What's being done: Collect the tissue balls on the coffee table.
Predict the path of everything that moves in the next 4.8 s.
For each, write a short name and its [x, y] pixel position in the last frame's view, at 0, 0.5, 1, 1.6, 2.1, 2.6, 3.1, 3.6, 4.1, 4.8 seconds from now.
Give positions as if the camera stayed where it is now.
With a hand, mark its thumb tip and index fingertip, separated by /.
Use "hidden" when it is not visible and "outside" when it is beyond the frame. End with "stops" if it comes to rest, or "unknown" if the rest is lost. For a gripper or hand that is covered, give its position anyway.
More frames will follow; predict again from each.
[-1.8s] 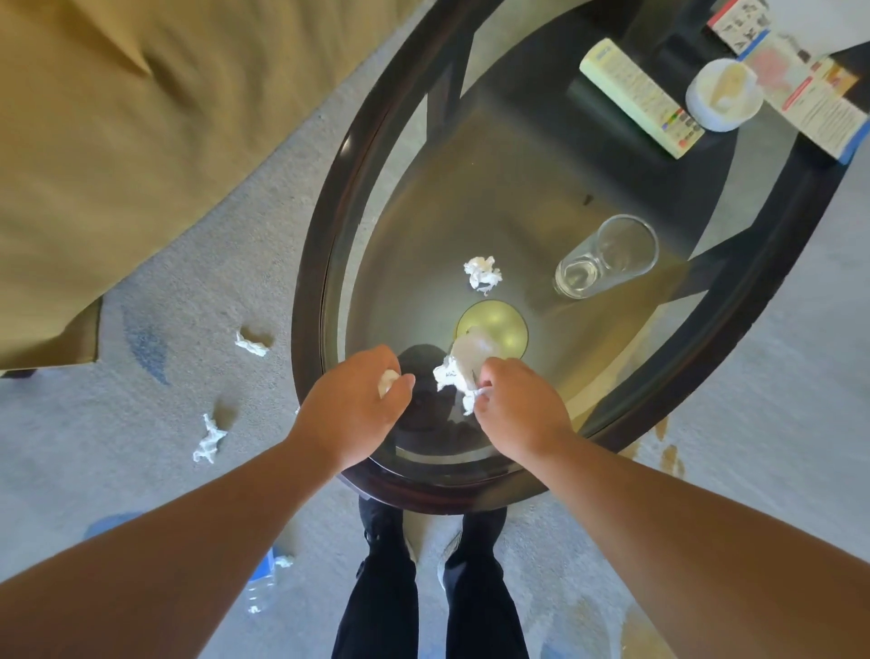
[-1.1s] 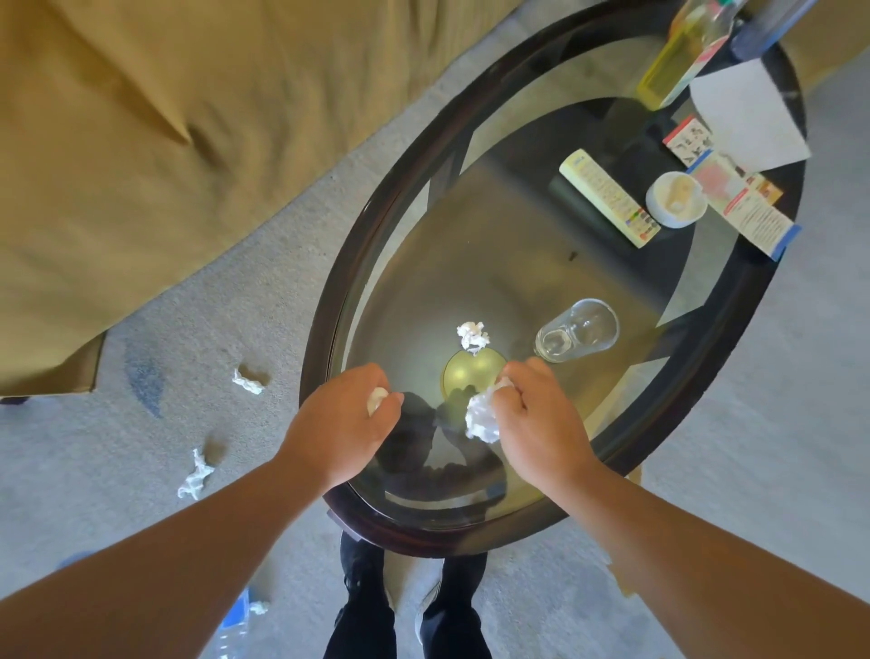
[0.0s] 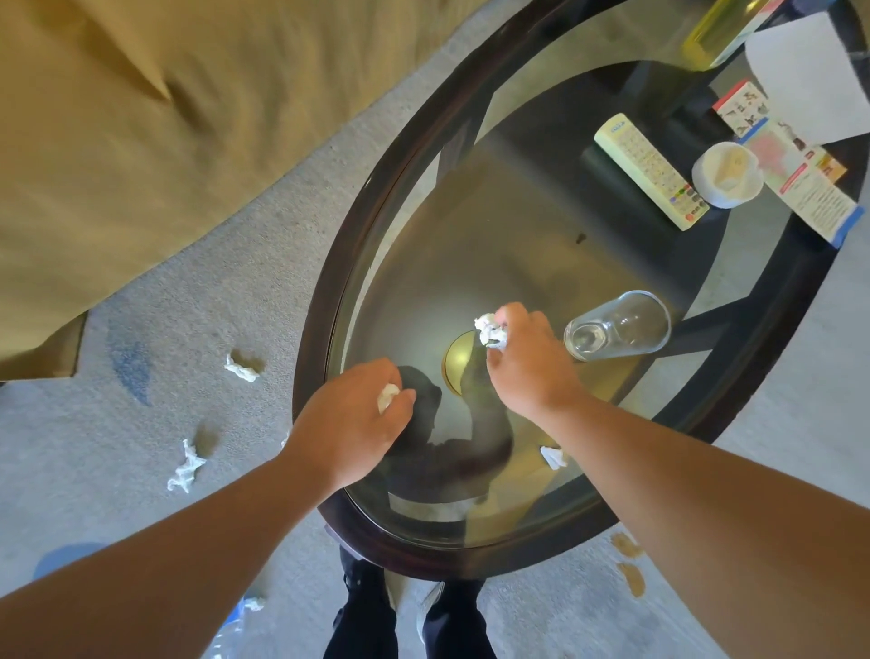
bunch of crumpled tissues: [387, 397] [385, 394] [427, 403] [498, 433] [480, 440] [430, 444] [126, 646] hidden hidden hidden
crumpled white tissue ball: [491, 330] [493, 337] [573, 384] hidden hidden hidden hidden hidden hidden hidden
small white tissue wad: [553, 458] [553, 458] [553, 458] [558, 457] [551, 460] [509, 447] hidden hidden hidden hidden
left hand: [407, 383]/[394, 400] [405, 381]/[391, 399] [450, 390]/[433, 409] [520, 424]/[505, 444] [501, 432]/[484, 449] [433, 438]/[457, 436] [157, 606]/[150, 644] outside outside outside
right hand: [495, 344]/[494, 321] [492, 332]/[491, 331] [569, 387]/[557, 394] [557, 459]/[561, 428] [544, 460]/[552, 454] [505, 441]/[501, 464] [255, 601]/[237, 597] outside outside [23, 575]/[27, 585]

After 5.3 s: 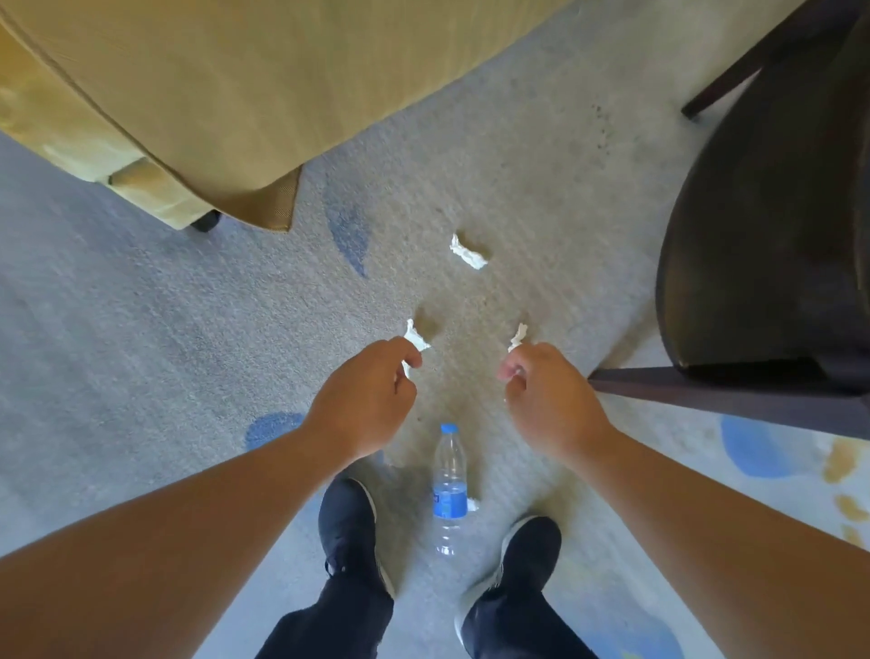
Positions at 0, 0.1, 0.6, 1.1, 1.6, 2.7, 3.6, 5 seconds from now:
bunch of crumpled tissues: hidden hidden hidden hidden [446, 338] [453, 342] [444, 292] [452, 332]
twisted white tissue: [415, 340] [415, 340] [415, 340] [415, 346] [446, 338] [453, 342] hidden hidden
crumpled white tissue: [518, 337] [518, 337] [518, 337] [518, 337] [518, 337] [510, 350] [474, 278] hidden
left hand: [403, 369]/[417, 359] [401, 366]/[413, 353] [414, 348]/[416, 327] [412, 352]/[414, 347] [448, 339]/[444, 339] [460, 341]/[456, 346] [444, 289]/[449, 294] [456, 283]/[471, 290]
right hand: [516, 369]/[497, 374] [512, 367]/[495, 372] [482, 353]/[471, 358] [487, 351]/[478, 354] [492, 349]/[484, 353] [518, 349]/[511, 339] [476, 278]/[471, 271] [452, 295]/[446, 295]

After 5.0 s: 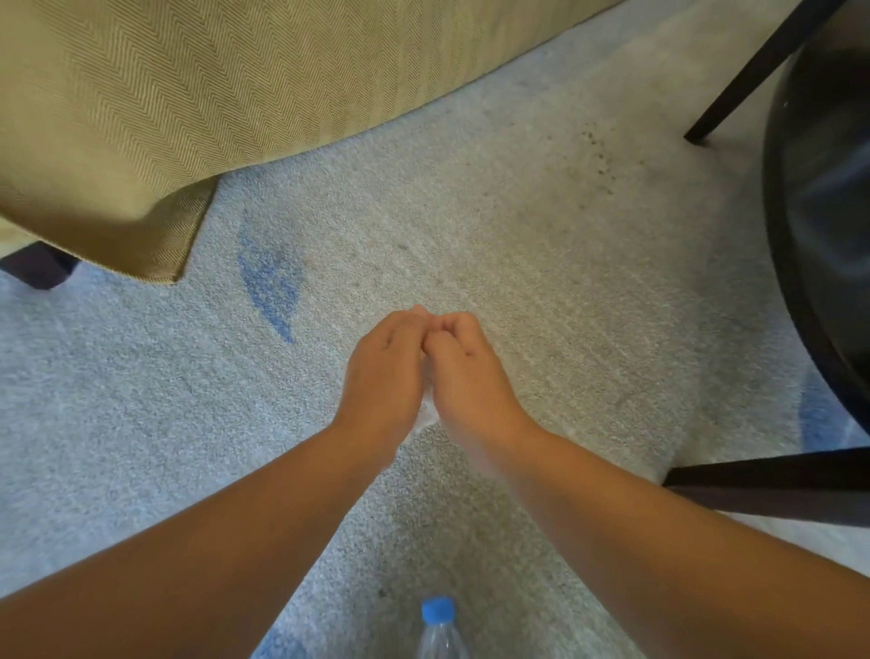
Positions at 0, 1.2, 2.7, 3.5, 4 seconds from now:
bunch of crumpled tissues: [426, 408] [445, 398] outside outside outside
left hand: [425, 312]/[455, 325] [487, 393]/[481, 401] outside outside outside
right hand: [420, 333]/[408, 336] [496, 358]/[503, 340] outside outside outside

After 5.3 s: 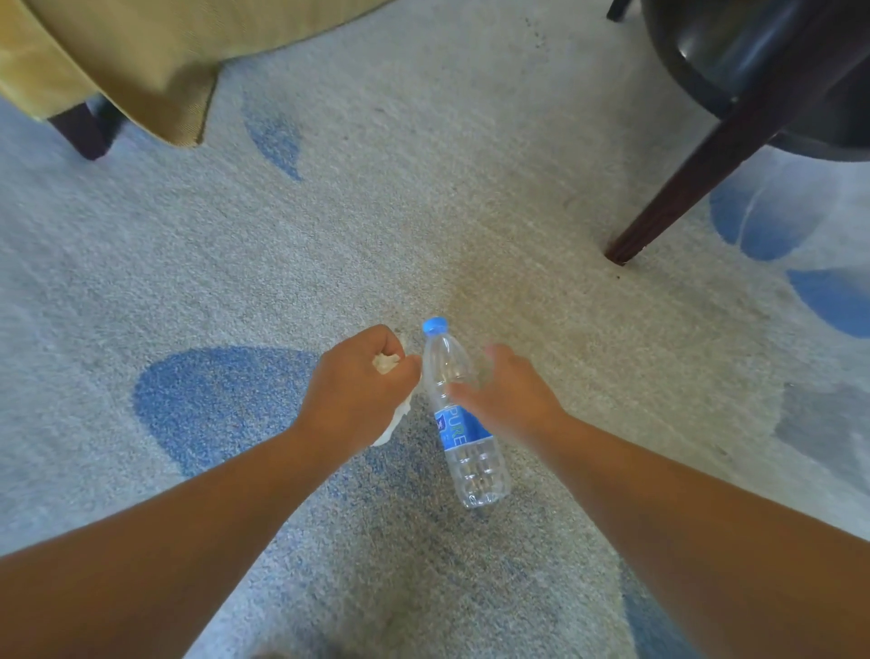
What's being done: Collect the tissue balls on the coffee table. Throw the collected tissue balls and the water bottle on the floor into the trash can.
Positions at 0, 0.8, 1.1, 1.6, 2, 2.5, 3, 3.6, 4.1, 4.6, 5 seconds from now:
bunch of crumpled tissues: [390, 380] [394, 395] [422, 341] hidden hidden hidden hidden hidden hidden hidden hidden
clear water bottle with blue cap and label: [461, 416] [466, 397] [497, 329] hidden hidden hidden hidden hidden hidden hidden hidden
left hand: [418, 351]/[400, 371] [410, 364]/[412, 373] [437, 293]/[435, 313] unknown
right hand: [447, 382]/[483, 348] [438, 397]/[476, 360] [458, 337]/[505, 295] unknown

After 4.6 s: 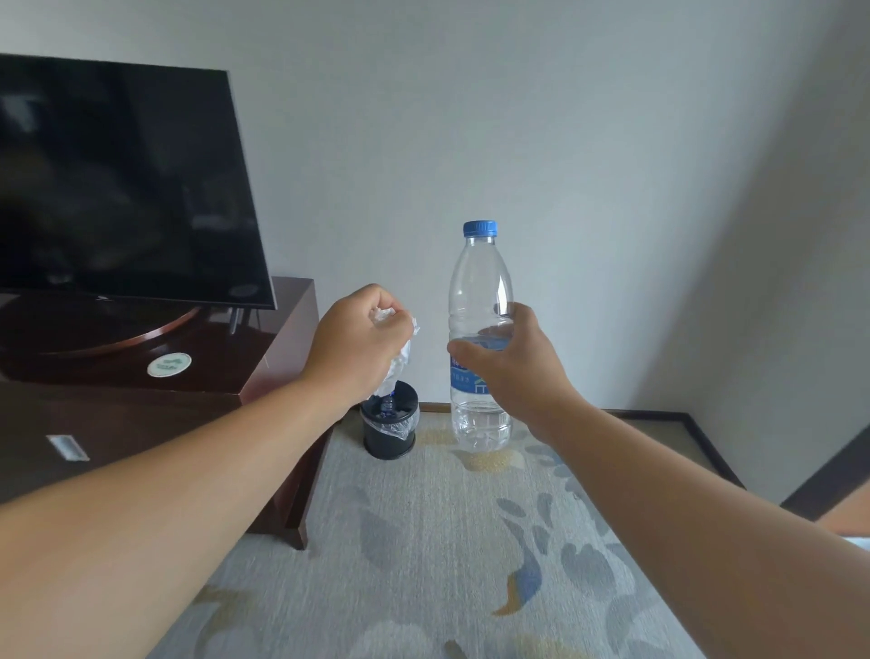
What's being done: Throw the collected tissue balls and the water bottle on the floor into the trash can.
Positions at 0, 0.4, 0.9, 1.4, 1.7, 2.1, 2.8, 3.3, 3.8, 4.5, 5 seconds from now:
bunch of crumpled tissues: [397, 349] [421, 282] [400, 257] [383, 258] [389, 261] [385, 297] [381, 374] [382, 403] [385, 410] stops
clear water bottle with blue cap and label: [480, 338] [470, 285] [436, 269] [417, 269] [415, 270] [410, 296] [400, 364] [403, 391] [395, 399] stops
left hand: [401, 311]/[404, 321] [424, 258]/[424, 264] [402, 242]/[404, 246] [385, 245]/[387, 248] [391, 249]/[392, 251] [386, 279]/[386, 283] [383, 357]/[380, 359] [386, 386]/[380, 388] [381, 384]/[376, 387] [387, 334]/[384, 333] [385, 273]/[382, 265]
right hand: [452, 339]/[492, 304] [453, 278]/[478, 257] [421, 258]/[440, 246] [400, 255]/[419, 247] [402, 255]/[415, 250] [401, 283]/[409, 277] [389, 354]/[398, 347] [395, 385]/[403, 376] [399, 387]/[406, 380] [402, 327]/[404, 322] [403, 260]/[404, 253]

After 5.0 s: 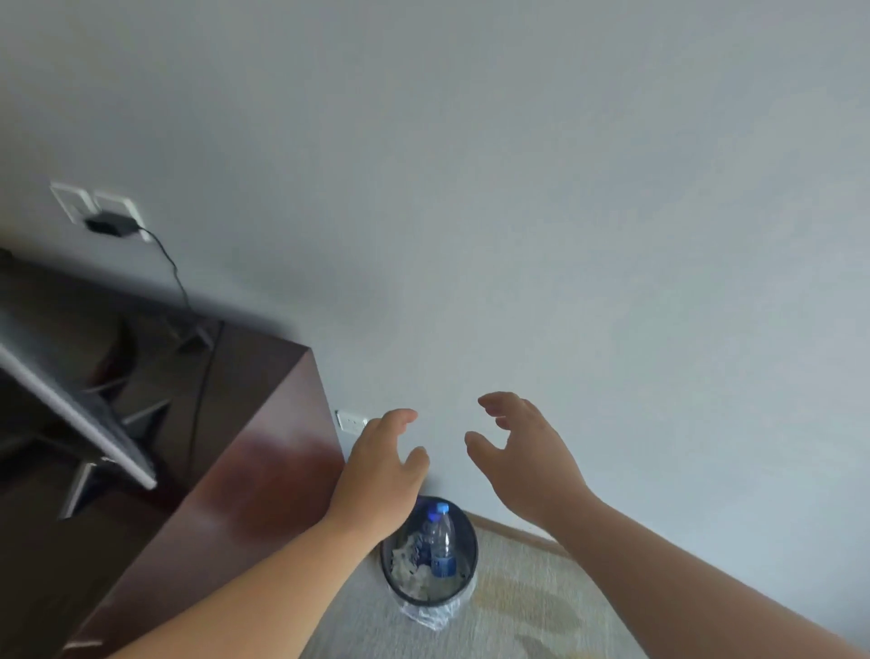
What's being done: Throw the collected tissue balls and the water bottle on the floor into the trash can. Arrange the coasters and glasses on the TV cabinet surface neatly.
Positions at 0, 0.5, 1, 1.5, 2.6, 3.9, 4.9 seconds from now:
left hand: [415, 446]/[416, 408] [274, 487]/[276, 404] unknown
right hand: [469, 431]/[479, 395] [355, 509]/[388, 419] unknown

